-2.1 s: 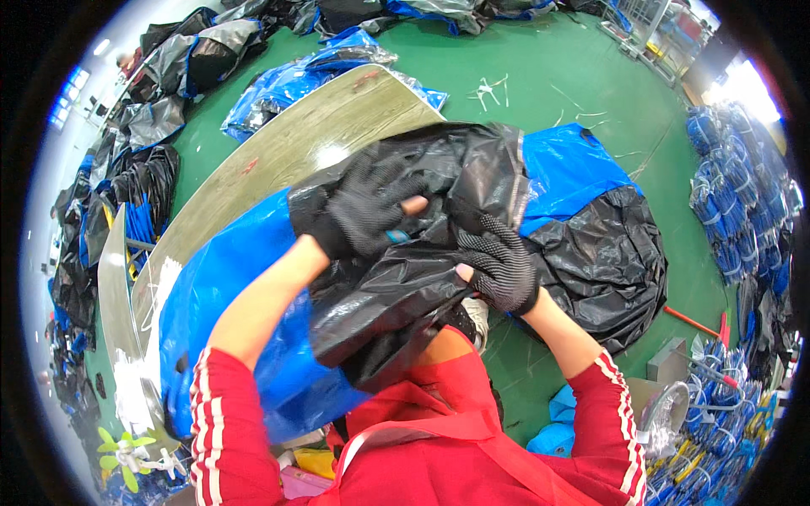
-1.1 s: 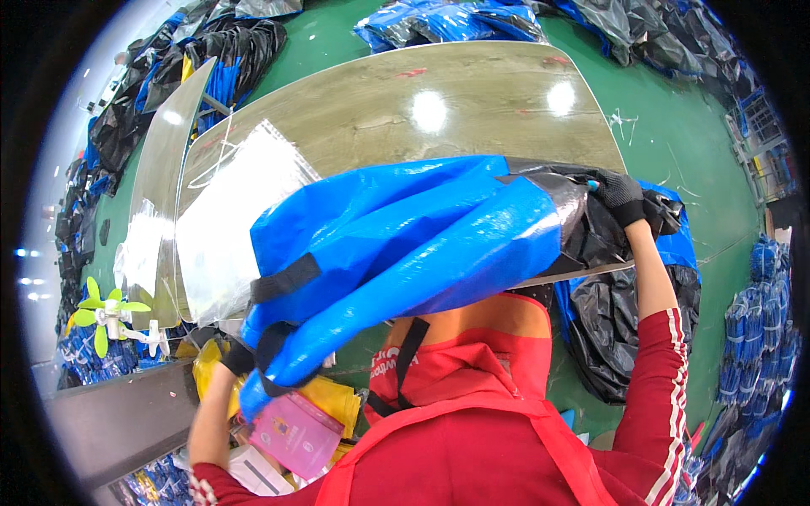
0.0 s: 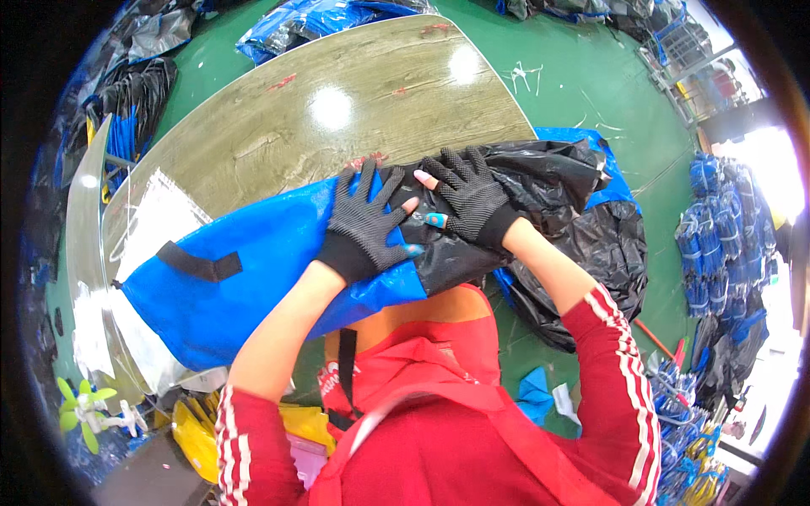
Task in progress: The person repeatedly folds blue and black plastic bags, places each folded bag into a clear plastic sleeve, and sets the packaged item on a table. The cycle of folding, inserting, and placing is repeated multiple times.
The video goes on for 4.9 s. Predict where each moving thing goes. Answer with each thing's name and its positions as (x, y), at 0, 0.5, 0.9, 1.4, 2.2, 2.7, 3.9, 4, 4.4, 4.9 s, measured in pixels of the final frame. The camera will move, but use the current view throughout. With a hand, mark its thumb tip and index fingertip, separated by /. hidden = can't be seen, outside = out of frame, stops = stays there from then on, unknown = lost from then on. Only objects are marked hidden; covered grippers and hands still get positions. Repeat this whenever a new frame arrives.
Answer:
blue and black plastic bag: (361, 240) (377, 239) (383, 239) (319, 250) (306, 266) (306, 269) (383, 239) (384, 247) (406, 252) (397, 236)
left hand: (400, 256)/(397, 200) (391, 230)/(381, 178) (468, 240)/(457, 181) (463, 236)/(472, 201) (364, 241)/(355, 200) (185, 287)/(156, 273) (443, 195)/(428, 181) (437, 189)/(420, 181) (472, 137)/(459, 129) (454, 91)/(464, 95)
right hand: (434, 215)/(423, 170) (432, 203)/(424, 164) (551, 162)/(558, 151) (422, 247)/(408, 207) (393, 204)/(416, 157) (304, 245)/(308, 197) (326, 306)/(310, 305) (350, 336)/(335, 323) (392, 255)/(447, 184) (409, 277)/(418, 224)

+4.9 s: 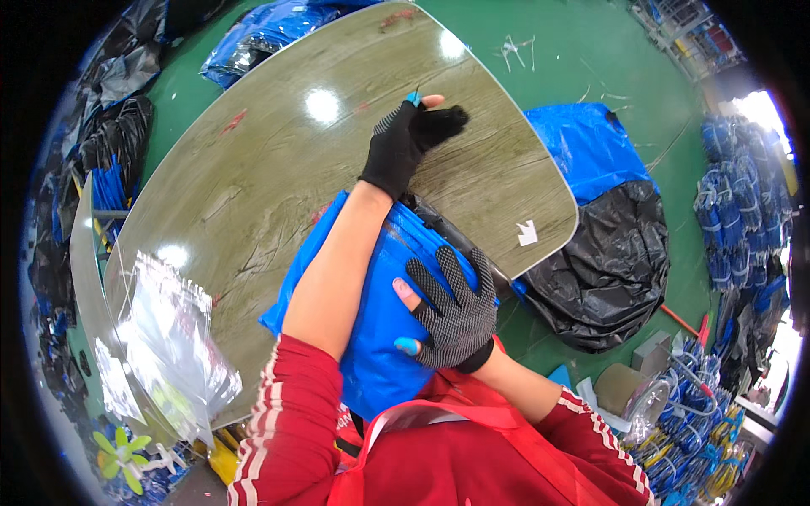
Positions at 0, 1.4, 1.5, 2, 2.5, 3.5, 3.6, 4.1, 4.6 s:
blue and black plastic bag: (380, 297) (450, 231) (449, 251) (455, 300) (338, 400) (341, 377) (342, 377) (346, 386) (362, 393)
clear plastic sleeve: (177, 335) (236, 318) (240, 324) (250, 317) (236, 314) (253, 283) (255, 280) (266, 287) (306, 318)
left hand: (426, 101)/(441, 101) (335, 351)/(330, 325) (313, 324)/(310, 319) (300, 309)/(293, 306) (275, 359)/(276, 350) (261, 341)/(238, 329) (269, 343)/(238, 329) (257, 358)/(260, 339) (305, 382)/(295, 350)
right hand: (400, 340)/(402, 281) (527, 261)/(519, 234) (539, 268)/(525, 230) (538, 295)/(527, 276) (376, 268)/(387, 279) (367, 320)/(362, 280) (362, 301)/(367, 263) (400, 310)/(409, 309) (395, 373)/(393, 328)

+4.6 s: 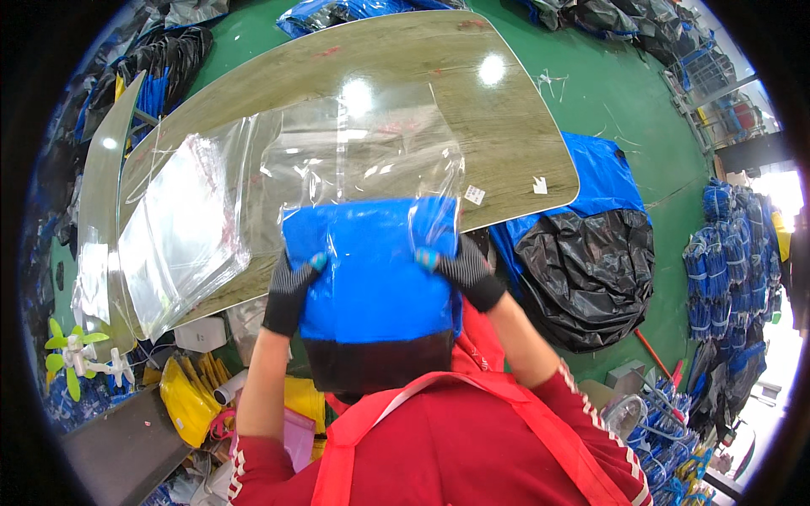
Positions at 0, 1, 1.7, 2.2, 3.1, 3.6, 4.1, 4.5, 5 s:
blue and black plastic bag: (373, 291) (415, 294) (401, 295) (410, 293) (410, 166) (423, 113) (391, 88) (391, 122) (407, 243)
clear plastic sleeve: (364, 177) (413, 224) (399, 254) (409, 256) (393, 164) (422, 116) (392, 85) (395, 83) (404, 227)
left hand: (320, 266)/(314, 245) (381, 360)/(374, 329) (356, 324)/(357, 277) (352, 304)/(348, 276) (403, 299)/(388, 219) (400, 179)/(308, 82) (256, 54)/(278, 44) unknown
right hand: (419, 259)/(420, 233) (470, 360)/(467, 327) (459, 314)/(458, 275) (457, 325)/(453, 280) (493, 265)/(532, 156) (574, 130)/(553, 113) (553, 61)/(561, 27) (758, 125)/(746, 88) (463, 145)/(453, 153)

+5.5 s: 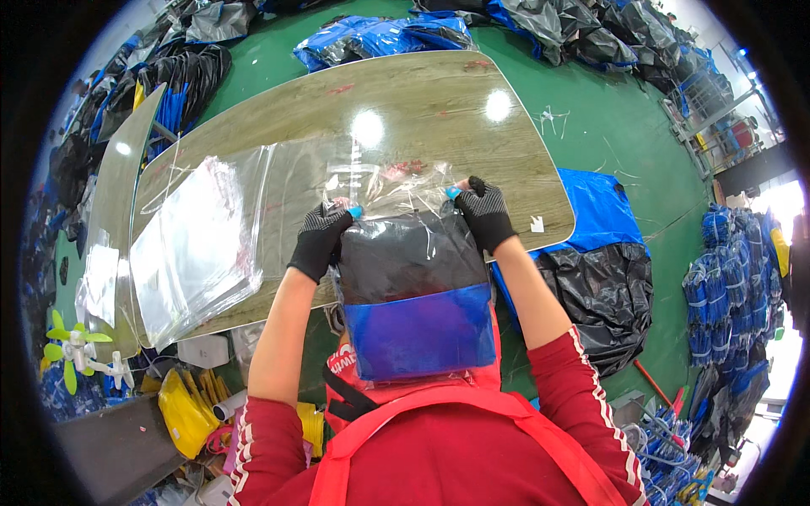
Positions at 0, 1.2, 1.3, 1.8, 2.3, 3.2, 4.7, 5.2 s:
blue and black plastic bag: (415, 293) (409, 298) (407, 295) (416, 306) (418, 310) (446, 28) hidden hidden
clear plastic sleeve: (410, 276) (406, 275) (404, 277) (416, 302) (416, 300) (441, 27) hidden hidden
blue and black plastic bag: (595, 263) (595, 263) (595, 263) (595, 263) (595, 263) (609, 251) (375, 247) (402, 169)
left hand: (352, 216)/(353, 218) (299, 179)/(316, 179) (294, 188)/(312, 187) (354, 233)/(359, 194) (400, 269)/(396, 237) (359, 168)/(372, 153) (197, 212)/(187, 214) (426, 231)/(421, 174)
right hand: (449, 192)/(454, 195) (469, 156)/(462, 153) (474, 153)/(459, 151) (476, 236)/(460, 203) (412, 262)/(421, 224) (587, 211)/(591, 207) (593, 203)/(595, 204) (514, 46)/(521, 46)

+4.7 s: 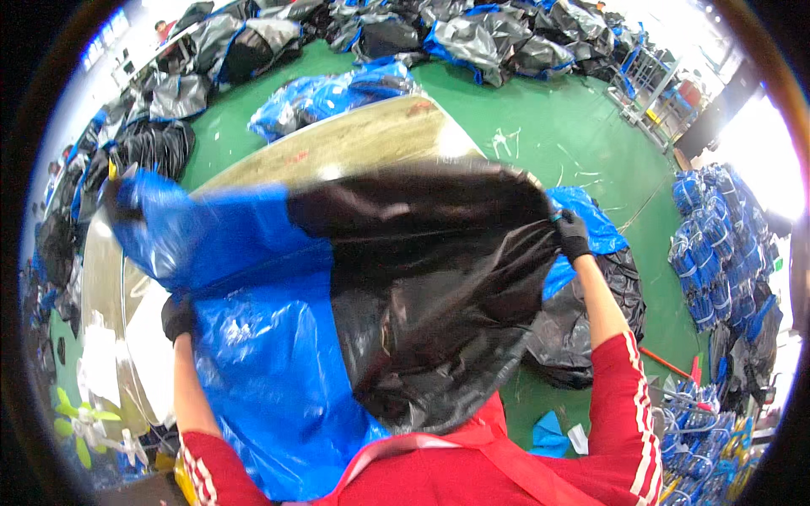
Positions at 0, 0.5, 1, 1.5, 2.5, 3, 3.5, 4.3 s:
blue and black plastic bag: (348, 304) (357, 234) (376, 260) (385, 294) (350, 310) (349, 278) (322, 254) (342, 253)
left hand: (184, 292)/(175, 294) (397, 280)/(383, 227) (447, 270)/(445, 230) (428, 261)/(428, 223) (443, 458)/(458, 435) (188, 317)/(180, 307) (175, 311)/(170, 309) (348, 261)/(339, 226)
right hand: (554, 213)/(556, 213) (443, 84)/(451, 82) (521, 276)/(532, 285) (532, 292)/(558, 270) (411, 231)/(415, 187) (411, 237)/(418, 194) (472, 219)/(468, 182) (426, 285)/(407, 258)

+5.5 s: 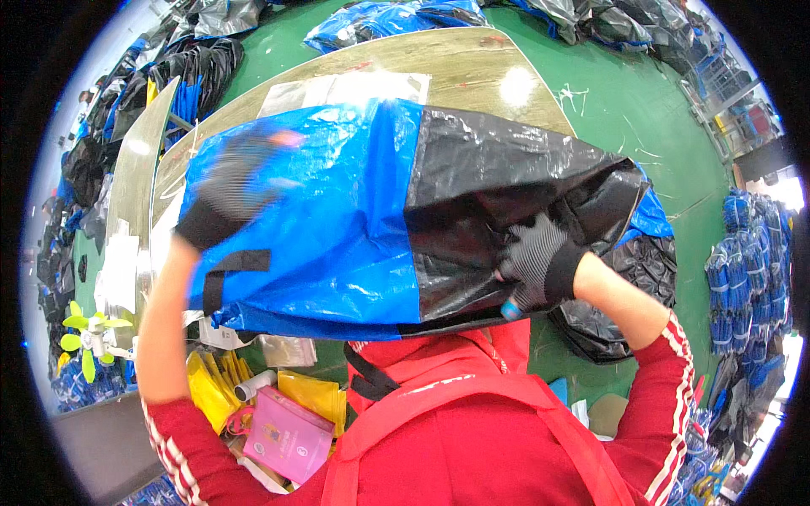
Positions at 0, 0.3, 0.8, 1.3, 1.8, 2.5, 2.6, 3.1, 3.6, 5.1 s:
blue and black plastic bag: (408, 221) (401, 222) (386, 228) (423, 233) (436, 192) (407, 178) (406, 179) (423, 183) stops
left hand: (267, 194)/(274, 153) (284, 261)/(266, 223) (326, 351)/(338, 306) (368, 323)/(369, 278) (440, 192)/(448, 142) (485, 254)/(482, 239) (486, 255)/(479, 243) (463, 200)/(465, 146) (462, 150)/(463, 142) (476, 214)/(496, 192)
right hand: (513, 290)/(511, 265) (512, 203)/(509, 161) (479, 276)/(465, 226) (470, 327)/(455, 313) (596, 165)/(593, 159) (529, 132)/(533, 118) (529, 133)/(533, 120) (529, 123)/(542, 101) (537, 219)/(526, 163) (515, 174)/(522, 164)

